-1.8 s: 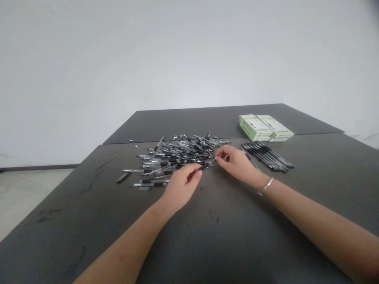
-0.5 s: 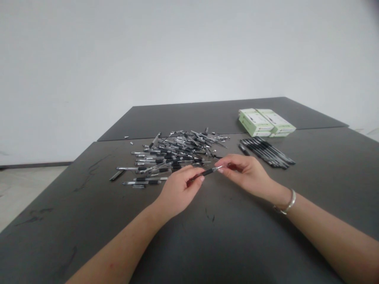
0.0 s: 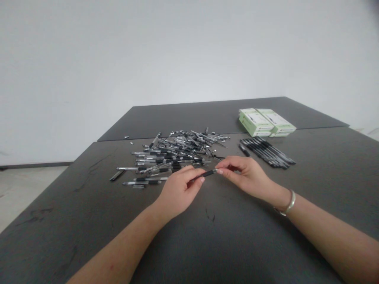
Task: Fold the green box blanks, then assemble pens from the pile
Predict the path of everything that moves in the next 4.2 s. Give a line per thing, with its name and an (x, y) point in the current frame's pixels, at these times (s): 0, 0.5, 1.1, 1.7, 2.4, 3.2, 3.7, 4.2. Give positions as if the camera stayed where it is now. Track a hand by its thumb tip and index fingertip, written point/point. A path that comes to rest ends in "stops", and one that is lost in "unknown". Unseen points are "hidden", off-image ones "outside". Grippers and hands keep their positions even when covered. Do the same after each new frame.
clear pen with black grip: (197, 177) (197, 176) (198, 178) (198, 179) (198, 179) (196, 163) (188, 170) (191, 172)
silver pen tip: (217, 170) (217, 170) (219, 172) (218, 174) (218, 176) (219, 166) (200, 189) (208, 188)
left hand: (202, 179)/(208, 173) (201, 178)/(208, 173) (201, 179)/(209, 175) (202, 181)/(210, 177) (202, 181)/(209, 176) (188, 160)/(187, 160) (186, 157)/(188, 164) (184, 155)/(186, 164)
right hand: (219, 171)/(217, 173) (220, 172)/(215, 168) (219, 176)/(217, 177) (218, 176)/(221, 180) (215, 174)/(223, 184) (225, 154)/(223, 160) (226, 158)/(223, 160) (220, 162)/(218, 161)

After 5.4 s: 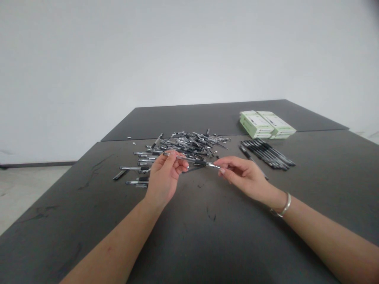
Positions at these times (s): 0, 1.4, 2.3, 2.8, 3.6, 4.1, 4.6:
clear pen with black grip: (191, 160) (203, 160) hidden hidden (249, 159) stops
pen cap with black clip: (225, 169) (225, 159) hidden hidden hidden hidden hidden
left hand: (178, 153)/(179, 157) (192, 160)/(191, 158) (196, 171)/(199, 169) (190, 170)/(194, 165) (183, 166)/(189, 162) (187, 172)/(191, 170) (188, 173)/(191, 171)
right hand: (221, 171)/(214, 166) (222, 160)/(220, 157) (239, 154)/(246, 157) (243, 152)/(249, 154) (209, 165)/(206, 164) (210, 167)/(208, 168) (216, 160)/(214, 162)

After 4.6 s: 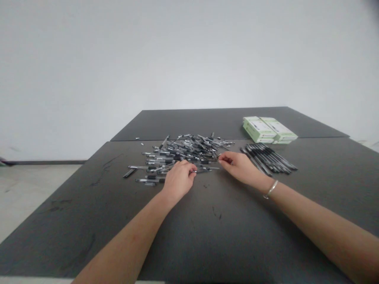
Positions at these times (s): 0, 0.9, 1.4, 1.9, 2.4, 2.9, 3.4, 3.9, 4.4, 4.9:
thin black ink refill: hidden hidden (222, 169) (227, 169) (238, 177) (239, 166) (239, 153) stops
clear pen barrel with black grip: hidden hidden hidden hidden (193, 163) (184, 156) (188, 156) stops
left hand: (194, 173)/(197, 172) (194, 173)/(198, 172) (195, 173)/(198, 171) (196, 168)/(198, 167) (196, 169)/(199, 169) (188, 155)/(186, 154) stops
right hand: (221, 161)/(219, 164) (225, 158)/(226, 162) (219, 170)/(219, 171) (223, 168)/(221, 170) (226, 165)/(226, 168) (238, 149)/(234, 161) (241, 151)/(238, 152) (240, 154)/(236, 153) (243, 153)/(239, 151) (243, 153)/(239, 151)

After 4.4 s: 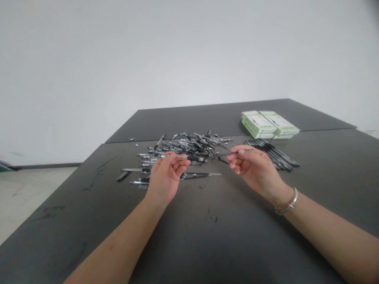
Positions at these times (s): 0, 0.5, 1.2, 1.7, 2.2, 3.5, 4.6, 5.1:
thin black ink refill: (234, 152) (234, 152) (235, 152) (234, 152) (234, 150) (222, 161) (221, 178) (220, 177)
clear pen barrel with black grip: (181, 157) (181, 156) (182, 156) (183, 157) (186, 159) (186, 169) (190, 167) (184, 162)
left hand: (178, 155)/(177, 156) (177, 155)/(176, 156) (178, 155)/(176, 156) (178, 155)/(176, 158) (180, 156)/(178, 159) (192, 164)/(192, 160) (192, 162)/(193, 162) (180, 155)/(182, 157)
right hand: (238, 152)/(234, 151) (238, 152)/(233, 151) (238, 151)/(234, 150) (245, 148)/(242, 148) (242, 148)/(238, 148) (226, 169)/(222, 163) (218, 180)/(214, 182) (224, 184)/(216, 182)

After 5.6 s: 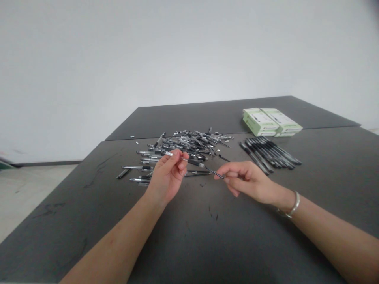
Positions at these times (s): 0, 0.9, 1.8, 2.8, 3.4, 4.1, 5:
clear pen barrel with black grip: (185, 159) (192, 164) (177, 155) (177, 155) (186, 156) (190, 159) (191, 158)
left hand: (182, 153)/(182, 155) (191, 156)/(194, 161) (172, 150)/(174, 153) (170, 149)/(172, 153) (176, 150)/(179, 155) (182, 151)/(185, 156) (188, 154)/(192, 155)
right hand: (223, 182)/(216, 181) (218, 182)/(208, 168) (201, 171)/(196, 173) (193, 168)/(192, 170) (213, 165)/(212, 165) (217, 170)/(217, 166) (217, 167)/(217, 163)

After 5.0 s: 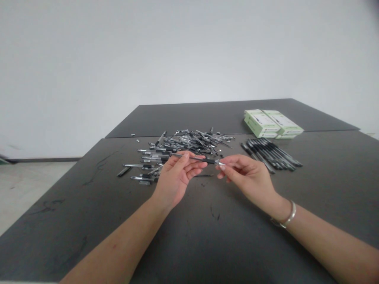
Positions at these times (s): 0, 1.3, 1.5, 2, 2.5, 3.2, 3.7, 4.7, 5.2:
clear pen barrel with black grip: (195, 159) (196, 159) (197, 161) (198, 161) (198, 162) (186, 153) (184, 154) (193, 159) (194, 160)
silver pen tip: (221, 164) (223, 164) (222, 164) (222, 165) (221, 167) (212, 162) (206, 158) (214, 163) (215, 165)
pen cap with black clip: hidden hidden hidden hidden hidden hidden (214, 149) (226, 167) (231, 168)
left hand: (191, 154)/(195, 156) (196, 159)/(198, 158) (198, 160)/(200, 159) (199, 161)/(200, 159) (198, 161)/(200, 161) (184, 151)/(185, 153) (183, 151)/(184, 153) (185, 153)/(189, 155) (187, 154)/(190, 156)
right hand: (221, 168)/(220, 164) (222, 167)/(219, 168) (223, 165)/(221, 176) (222, 165)/(223, 179) (220, 167)/(223, 178) (222, 151)/(220, 151) (212, 150)/(215, 152) (227, 172)/(220, 165) (228, 165)/(230, 165)

